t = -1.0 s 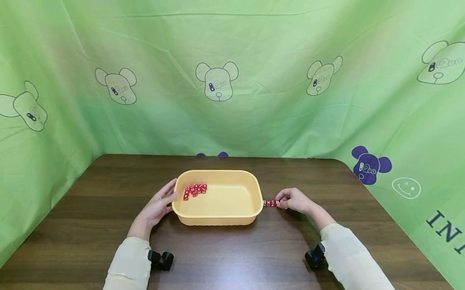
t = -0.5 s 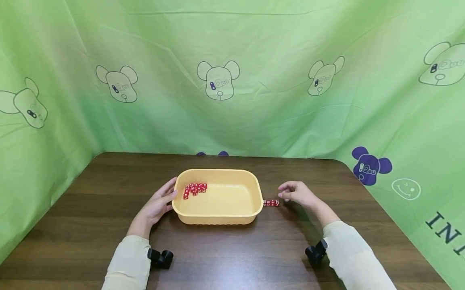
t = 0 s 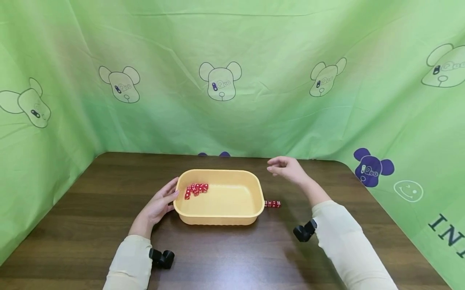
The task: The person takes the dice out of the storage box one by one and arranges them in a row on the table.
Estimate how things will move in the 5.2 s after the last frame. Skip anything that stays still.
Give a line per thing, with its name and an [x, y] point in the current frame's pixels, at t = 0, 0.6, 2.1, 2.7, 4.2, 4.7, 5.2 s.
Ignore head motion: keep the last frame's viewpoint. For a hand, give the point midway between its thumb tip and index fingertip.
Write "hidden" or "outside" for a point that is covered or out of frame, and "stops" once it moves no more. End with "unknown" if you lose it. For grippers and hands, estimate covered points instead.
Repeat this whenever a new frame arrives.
red die with white dots: [206, 187] [206, 187] [206, 187] [206, 188] [205, 187] [222, 176] [247, 175]
right hand: [280, 166] [249, 159] [217, 184] [218, 190] [218, 188] [235, 178] [260, 177]

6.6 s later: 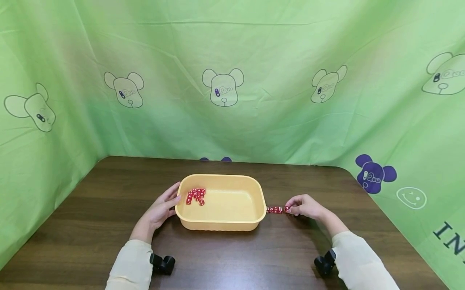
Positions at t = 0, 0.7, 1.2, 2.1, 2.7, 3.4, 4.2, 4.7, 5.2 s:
right hand: [300, 210] [297, 211] [296, 199] [256, 176] [229, 183] [214, 192] [213, 201] stops

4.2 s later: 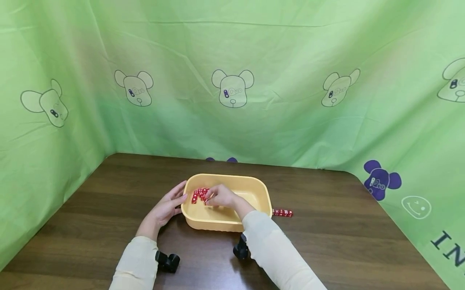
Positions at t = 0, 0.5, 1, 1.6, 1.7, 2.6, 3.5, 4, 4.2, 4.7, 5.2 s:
red die with white dots: [207, 202] [206, 203] [206, 202] [208, 194] [211, 192] [250, 177] [293, 191] [297, 207] [296, 212] stops
right hand: [219, 202] [218, 204] [219, 204] [221, 196] [223, 194] [262, 179] [306, 192] [310, 208] [309, 212] stops

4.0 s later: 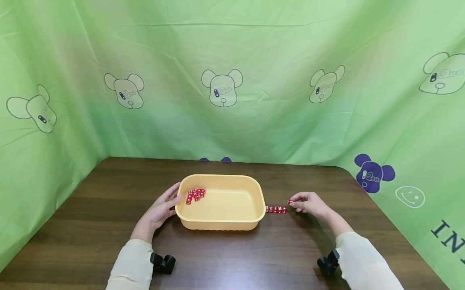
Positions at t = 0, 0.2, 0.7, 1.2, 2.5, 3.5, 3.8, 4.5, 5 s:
right hand: [302, 203] [302, 207] [300, 210] [300, 210] [271, 174] [229, 175] [218, 178] [208, 190] [208, 196]

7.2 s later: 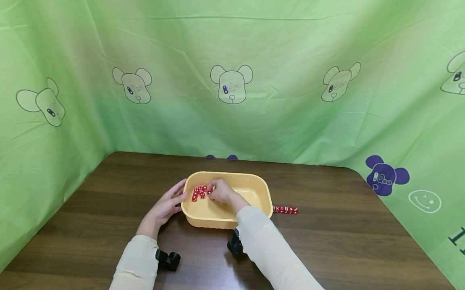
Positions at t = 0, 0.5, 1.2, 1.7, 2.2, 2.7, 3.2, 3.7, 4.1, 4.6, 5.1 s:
red die with white dots: [209, 191] [210, 192] [212, 187] [225, 178] [248, 173] [276, 177] [297, 190] [304, 203] [301, 210] stops
right hand: [221, 195] [221, 197] [222, 193] [236, 181] [260, 175] [288, 180] [309, 191] [316, 205] [314, 212] stops

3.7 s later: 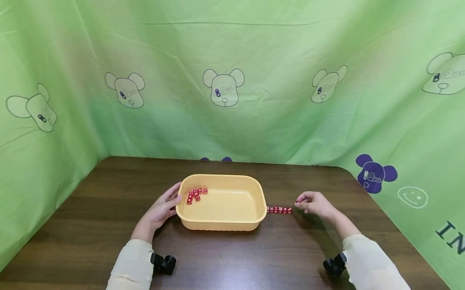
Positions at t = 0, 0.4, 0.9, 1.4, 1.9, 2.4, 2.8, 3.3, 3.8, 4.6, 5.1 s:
red die with white dots: [297, 202] [295, 209] stops
right hand: [309, 204] [307, 211] [306, 211] [305, 211] [308, 199] [294, 178] [274, 168] [248, 170] [224, 178] [209, 192] [209, 196]

